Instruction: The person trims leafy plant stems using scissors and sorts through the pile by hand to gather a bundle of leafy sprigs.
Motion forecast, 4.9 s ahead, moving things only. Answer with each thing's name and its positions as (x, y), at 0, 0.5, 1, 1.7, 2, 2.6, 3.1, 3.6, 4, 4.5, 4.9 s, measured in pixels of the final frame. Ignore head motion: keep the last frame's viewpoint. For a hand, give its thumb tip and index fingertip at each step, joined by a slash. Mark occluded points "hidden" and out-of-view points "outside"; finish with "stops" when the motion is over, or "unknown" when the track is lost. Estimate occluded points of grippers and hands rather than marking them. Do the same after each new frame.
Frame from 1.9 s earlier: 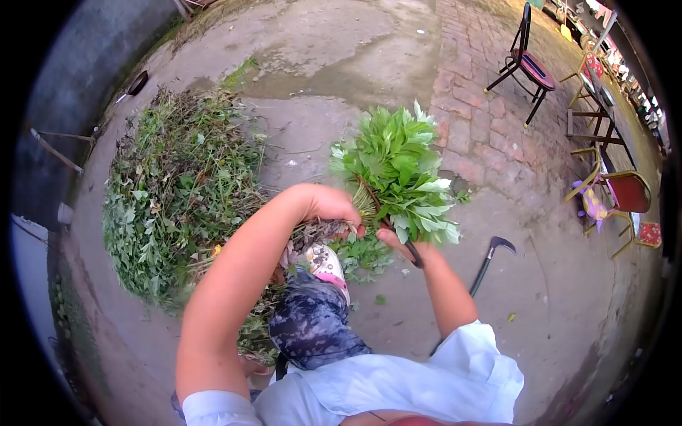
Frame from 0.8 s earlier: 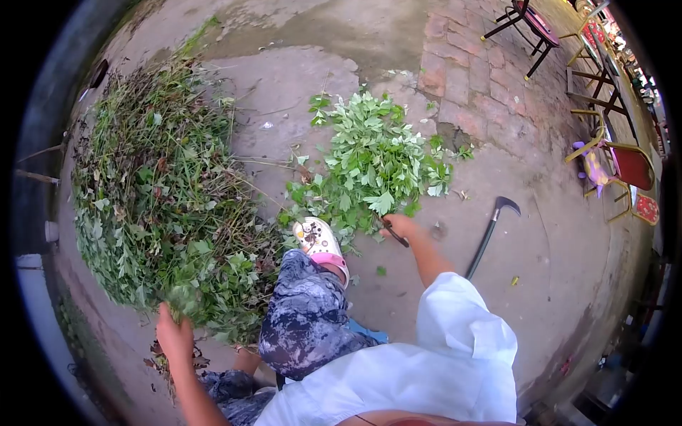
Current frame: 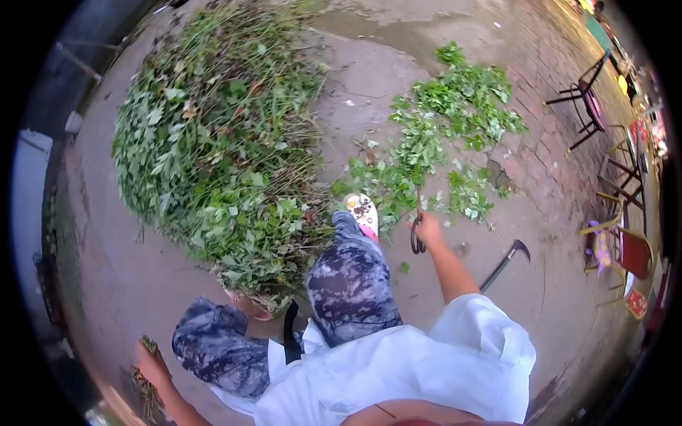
dark-handled scissors: (417, 228) hidden hidden (416, 211) stops
bundle of stems with withered brown leaves: (147, 378) (178, 422) hidden hidden hidden hidden hidden (224, 416) hidden hidden hidden
small bright green sprig: hidden hidden hidden (397, 95) (396, 100) (325, 84) (183, 245) (238, 222) hidden hidden hidden
bunch of long grass blades: hidden hidden hidden hidden hidden hidden hidden hidden hidden (238, 220) (223, 238)
left hand: (154, 350)/(139, 339) (199, 402)/(194, 397) (259, 377)/(257, 379) (247, 221)/(242, 208) (243, 223)/(239, 214) (359, 317)/(369, 290) unknown
right hand: (409, 224)/(420, 219) (398, 240)/(408, 233) (421, 248)/(431, 243) (395, 136)/(397, 129) (387, 120)/(397, 113) (389, 72)/(344, 81) (168, 226)/(192, 222) (260, 226)/(266, 223) (253, 195)/(252, 190) (244, 213)/(247, 209) (241, 217)/(242, 213)

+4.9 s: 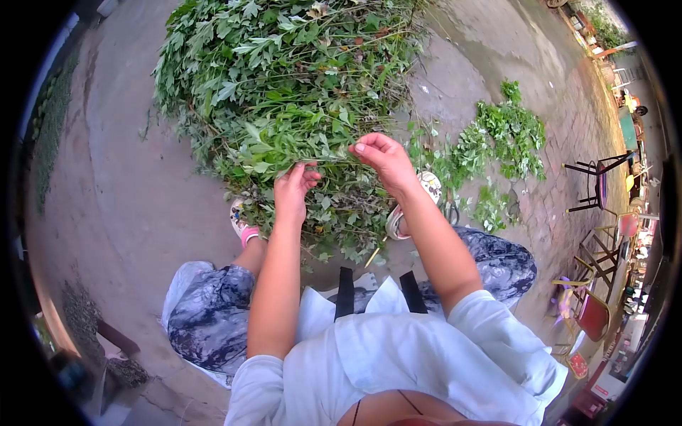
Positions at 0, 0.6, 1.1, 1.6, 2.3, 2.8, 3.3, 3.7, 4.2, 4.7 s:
bunch of long grass blades: (309, 162) (280, 184) (276, 190) (327, 204) (249, 153) (300, 164) (269, 118) (305, 111) (287, 174) (242, 164)
left hand: (300, 162)/(306, 161) (281, 181)/(284, 183) (274, 180)/(285, 186) (328, 184)/(339, 195) (242, 143)/(254, 151) (296, 155)/(305, 166) (285, 125)/(284, 127) (310, 108)/(304, 108) (279, 159)/(300, 159) (254, 152)/(256, 169)
right hand: (359, 146)/(359, 143) (345, 169)/(340, 154) (395, 125)/(388, 123) (371, 181)/(367, 187) (375, 141)/(383, 144) (358, 140)/(357, 144) (371, 107)/(375, 108) (418, 113)/(414, 109) (313, 206)/(306, 193) (310, 119)/(315, 114)

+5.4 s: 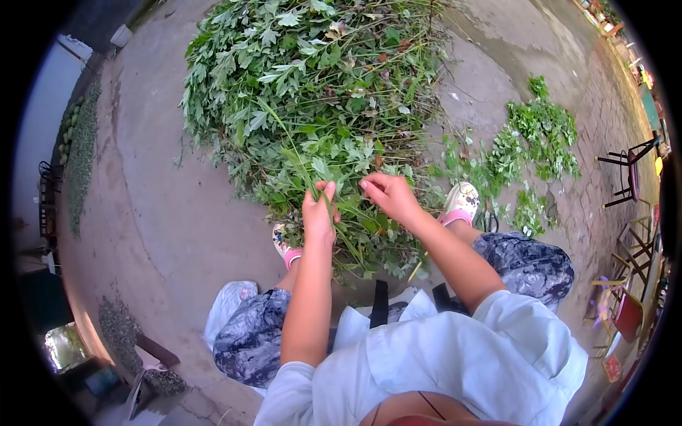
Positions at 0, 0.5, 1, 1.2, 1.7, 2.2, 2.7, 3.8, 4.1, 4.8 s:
bunch of long grass blades: (312, 190) (303, 201) (288, 198) (312, 208) (228, 252) (167, 369) hidden hidden hidden hidden
leafy sprig: hidden hidden hidden hidden hidden hidden (349, 211) (376, 215) (380, 224) (499, 189)
left hand: (330, 182)/(325, 185) (319, 194)/(312, 192) (298, 190)/(298, 192) (314, 203)/(321, 202) (210, 237)/(227, 246) (176, 366)/(179, 365) (202, 343)/(193, 343) (364, 229)/(369, 232) (372, 236)/(375, 239) (400, 228)/(401, 217)
right hand: (362, 190)/(360, 184) (373, 131)/(370, 131) (402, 167)/(393, 172) (343, 222)/(338, 214) (349, 208)/(349, 207) (329, 209)/(336, 205) (361, 229)/(366, 225) (374, 223)/(371, 223) (381, 238)/(377, 236) (495, 184)/(490, 194)

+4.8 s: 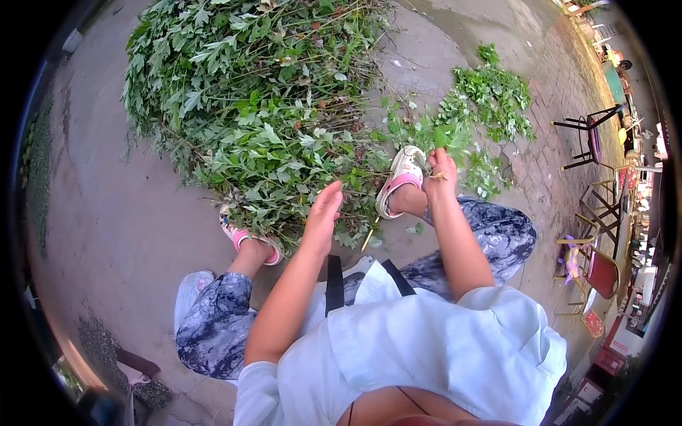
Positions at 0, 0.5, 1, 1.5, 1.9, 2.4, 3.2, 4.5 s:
leafy sprig: (444, 147) (351, 182) (318, 189) (309, 185) (296, 180) (319, 224) (313, 216) hidden
left hand: (338, 194)/(340, 184) (352, 199)/(356, 193) (327, 196)/(329, 197) (312, 190)/(318, 187) (285, 186)/(292, 190) (320, 223)/(321, 225) (301, 197)/(305, 192) (311, 212)/(326, 211)
right hand: (440, 142)/(435, 153) (346, 177)/(327, 173) (328, 219)/(321, 194) (330, 193)/(325, 211) (356, 165)/(352, 179) (334, 226)/(336, 219) (324, 222)/(323, 212) (332, 219)/(329, 216)

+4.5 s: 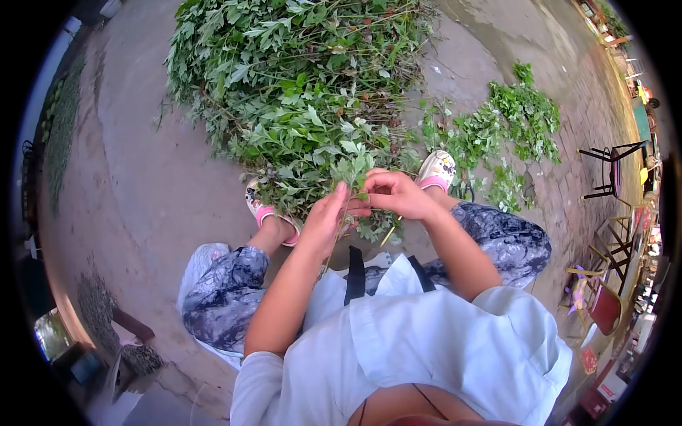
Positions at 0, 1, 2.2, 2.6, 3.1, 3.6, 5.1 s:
leafy sprig: (351, 183) (299, 168) (353, 198) (372, 209) (330, 199) hidden hidden
long-stemmed leafy sprig: hidden hidden hidden hidden hidden (337, 150) (294, 170)
left hand: (349, 190)/(362, 193) (308, 158)/(307, 151) (352, 194)/(356, 199) (358, 195)/(363, 194) (331, 186)/(336, 189) (156, 302)/(150, 300) (304, 156)/(313, 154)
right hand: (367, 201)/(365, 198) (341, 201)/(340, 211) (359, 198)/(359, 190) (368, 189)/(367, 190) (400, 170)/(397, 148) (342, 158)/(344, 155) (369, 158)/(369, 143)

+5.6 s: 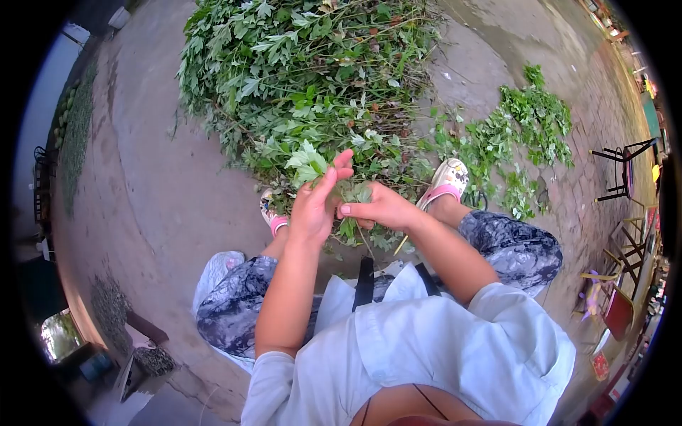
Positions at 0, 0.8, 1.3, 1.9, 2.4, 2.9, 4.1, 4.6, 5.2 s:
long-stemmed leafy sprig: (324, 181) (342, 183) (348, 195) (354, 212) (349, 215) hidden hidden hidden hidden
broad-leafed sprig with thin stem: hidden hidden hidden hidden hidden hidden (281, 176) (285, 182) (273, 197)
left hand: (329, 169)/(346, 164) (338, 181)/(339, 179) (349, 196)/(347, 187) (352, 205)/(345, 193) (343, 188)/(332, 178) (121, 272)/(117, 268) (297, 166)/(292, 148) (277, 172)/(290, 163) (277, 196)/(290, 200)
right hand: (343, 212)/(342, 213) (381, 176)/(376, 179) (367, 198)/(348, 184) (362, 217)/(357, 203) (362, 192)/(361, 190) (417, 142)/(417, 133) (343, 224)/(339, 218) (345, 238)/(346, 242) (345, 119)/(351, 119)

